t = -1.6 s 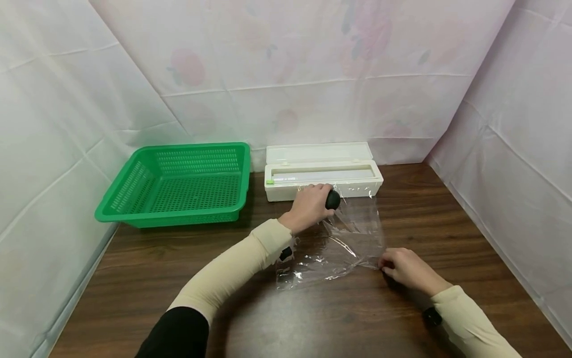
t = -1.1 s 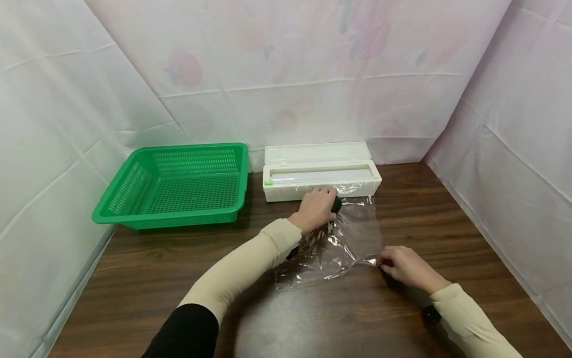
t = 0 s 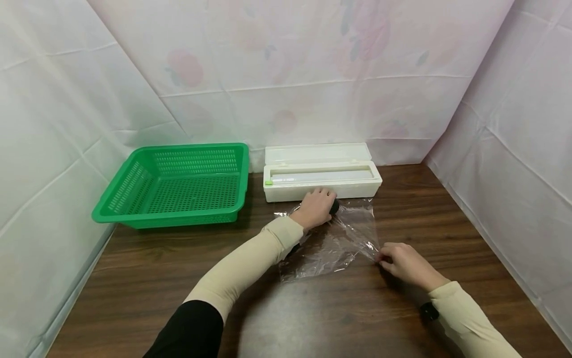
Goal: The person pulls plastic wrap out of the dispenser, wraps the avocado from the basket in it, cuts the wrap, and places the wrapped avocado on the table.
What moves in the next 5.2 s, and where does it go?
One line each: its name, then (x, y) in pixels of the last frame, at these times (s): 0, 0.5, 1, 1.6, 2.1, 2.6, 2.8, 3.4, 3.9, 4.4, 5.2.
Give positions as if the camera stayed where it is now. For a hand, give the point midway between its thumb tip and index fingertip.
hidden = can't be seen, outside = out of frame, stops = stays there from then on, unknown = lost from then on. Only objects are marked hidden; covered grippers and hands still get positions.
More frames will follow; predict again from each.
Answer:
clear plastic wrap sheet: (329, 240) (329, 240) (329, 239) (328, 240) (327, 239) (328, 238) (328, 238) (329, 235) (329, 231) (328, 228) (329, 221)
left hand: (326, 206) (324, 205) (322, 203) (306, 225) (295, 252) (285, 280) (283, 279) (277, 271) (273, 266) (271, 256) (269, 240)
right hand: (373, 264) (373, 263) (374, 262) (375, 261) (375, 260) (375, 259) (375, 260) (377, 259) (380, 257) (382, 252) (385, 239)

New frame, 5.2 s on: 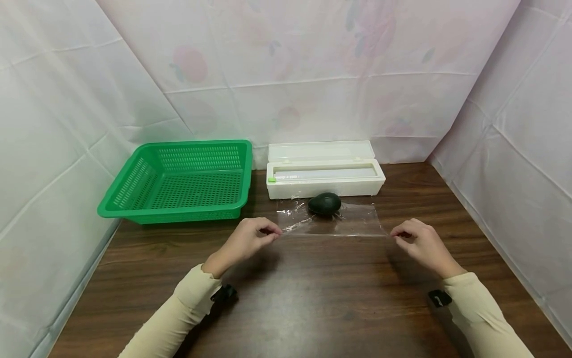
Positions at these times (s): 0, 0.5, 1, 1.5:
clear plastic wrap sheet: (332, 219) (331, 211) (331, 208) (330, 202)
left hand: (272, 236) (270, 216) (269, 206) (268, 193)
right hand: (388, 237) (390, 216) (387, 201) (384, 190)

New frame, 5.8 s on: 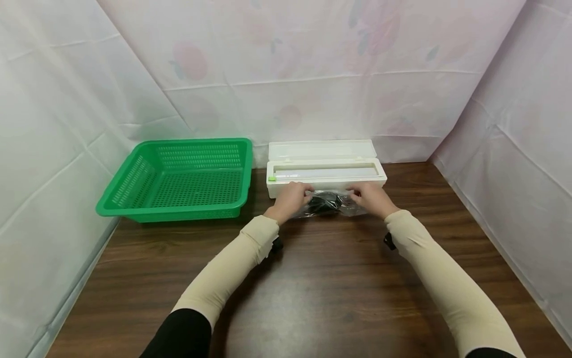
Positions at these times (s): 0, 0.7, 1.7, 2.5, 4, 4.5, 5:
right hand: (341, 193) (339, 189) (327, 197) (321, 198) (337, 205) (331, 197) (322, 196)

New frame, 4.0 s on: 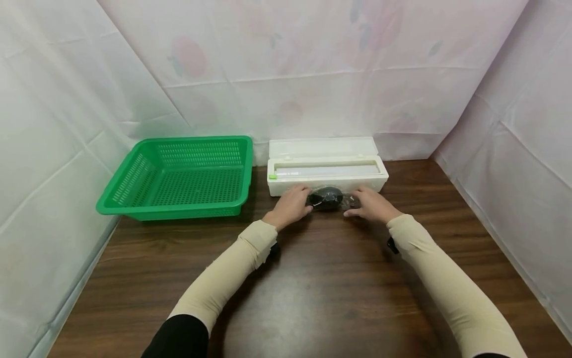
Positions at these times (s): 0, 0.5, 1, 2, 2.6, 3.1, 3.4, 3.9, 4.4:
clear plastic wrap sheet: (329, 199) (329, 198) (328, 197) (322, 199) (317, 200) stops
left hand: (306, 199) (310, 197) (314, 196) (304, 185) (290, 180) (275, 176) (269, 176) stops
right hand: (339, 204) (332, 195) (323, 194) (324, 194) (327, 189) (326, 191) stops

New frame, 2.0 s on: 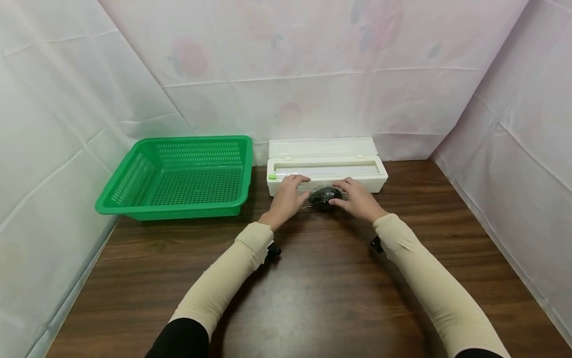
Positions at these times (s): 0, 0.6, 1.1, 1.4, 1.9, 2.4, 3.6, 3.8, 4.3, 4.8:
clear plastic wrap sheet: (322, 199) (317, 200) (314, 200) (314, 200) (313, 199) stops
left hand: (304, 185) (289, 180) (275, 176) (268, 176) (269, 178) (271, 180) (269, 174) stops
right hand: (323, 194) (326, 189) (325, 191) (324, 193) (325, 194) (327, 194) (328, 195) (328, 193) (322, 186) (303, 175)

